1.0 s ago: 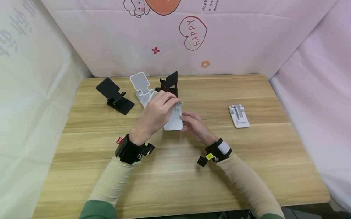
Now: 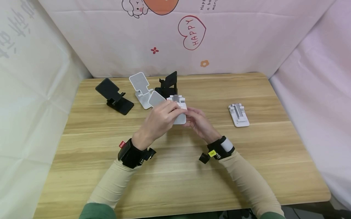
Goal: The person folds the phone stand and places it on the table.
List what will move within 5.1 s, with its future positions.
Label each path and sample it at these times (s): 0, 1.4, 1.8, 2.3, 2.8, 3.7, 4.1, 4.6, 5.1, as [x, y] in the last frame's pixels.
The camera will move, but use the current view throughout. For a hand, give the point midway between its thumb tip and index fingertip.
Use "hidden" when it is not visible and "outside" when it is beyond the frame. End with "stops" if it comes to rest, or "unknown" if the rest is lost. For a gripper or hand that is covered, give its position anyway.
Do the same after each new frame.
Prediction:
left hand: [185, 111] [186, 118] [183, 111] [172, 100] [172, 101] [175, 106] [176, 106] [177, 108] [177, 109]

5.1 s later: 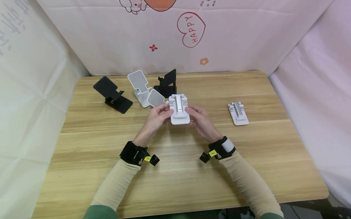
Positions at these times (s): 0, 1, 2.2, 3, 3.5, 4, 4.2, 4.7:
white folding phone stand: [179, 109] [204, 112] [218, 114] stops
left hand: [176, 108] [171, 107] [151, 97] [155, 98] [157, 99] [158, 100] stops
right hand: [188, 108] [213, 110] [229, 111] [230, 113] [231, 112] [231, 107] [231, 105] [224, 106]

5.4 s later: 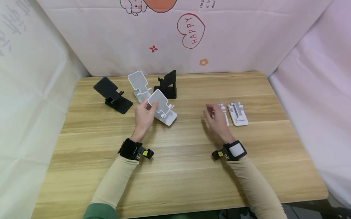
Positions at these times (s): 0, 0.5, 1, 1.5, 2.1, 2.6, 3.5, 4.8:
white folding phone stand: [162, 108] [167, 110] [172, 113] [176, 118] [176, 121] [175, 119] [175, 118] [173, 121]
left hand: [160, 101] [166, 102] [172, 103] [177, 109] stops
right hand: [209, 108] [196, 112] [187, 115] [183, 116] [183, 121] [182, 120] [182, 119] [179, 120]

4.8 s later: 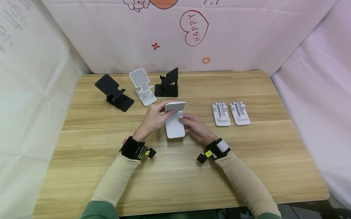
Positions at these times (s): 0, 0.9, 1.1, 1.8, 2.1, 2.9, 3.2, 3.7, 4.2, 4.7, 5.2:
white folding phone stand: [175, 120] [175, 120] [175, 120] [176, 119] [176, 120] [178, 119] [179, 117] [180, 115] stops
left hand: [179, 108] [178, 107] [178, 107] [181, 103] [183, 104] [185, 111] [186, 113] [187, 116] [186, 119] [186, 120] [184, 110]
right hand: [181, 119] [181, 120] [181, 120] [182, 119] [182, 120] [185, 118] [186, 116] [187, 113] stops

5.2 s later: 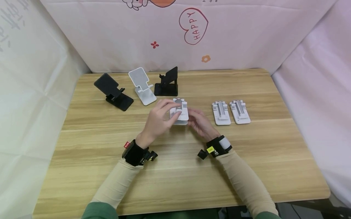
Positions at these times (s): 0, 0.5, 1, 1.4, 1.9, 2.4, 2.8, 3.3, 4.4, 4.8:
white folding phone stand: [179, 112] [178, 112] [179, 112] [179, 112] [179, 112] [179, 112] [178, 113] [178, 113] [185, 113] [193, 115]
left hand: [184, 109] [173, 100] [172, 103] [175, 107] [175, 108] [175, 109] [175, 110] [175, 110] [171, 108] [161, 103]
right hand: [188, 110] [188, 110] [189, 110] [188, 109] [188, 108] [188, 110] [187, 111] [187, 111] [194, 112] [202, 112]

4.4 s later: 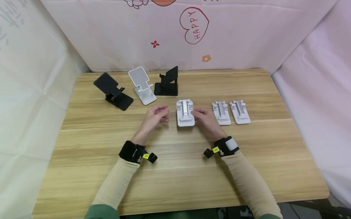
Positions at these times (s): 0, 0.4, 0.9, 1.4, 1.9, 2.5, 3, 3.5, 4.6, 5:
white folding phone stand: [185, 113] [193, 114] [199, 113] stops
black folding phone stand: [114, 92] [114, 92] [114, 92] [114, 92] [114, 92] [114, 92] [113, 92] [113, 92] [113, 92] [111, 85]
left hand: [171, 108] [161, 103] [147, 99] [130, 92] [110, 86] [100, 85] [104, 84] [108, 83] [109, 82] [108, 76]
right hand: [195, 112] [202, 112] [208, 110] [214, 108] [212, 111] [211, 111] [212, 111] [213, 108] [209, 107] [204, 107]

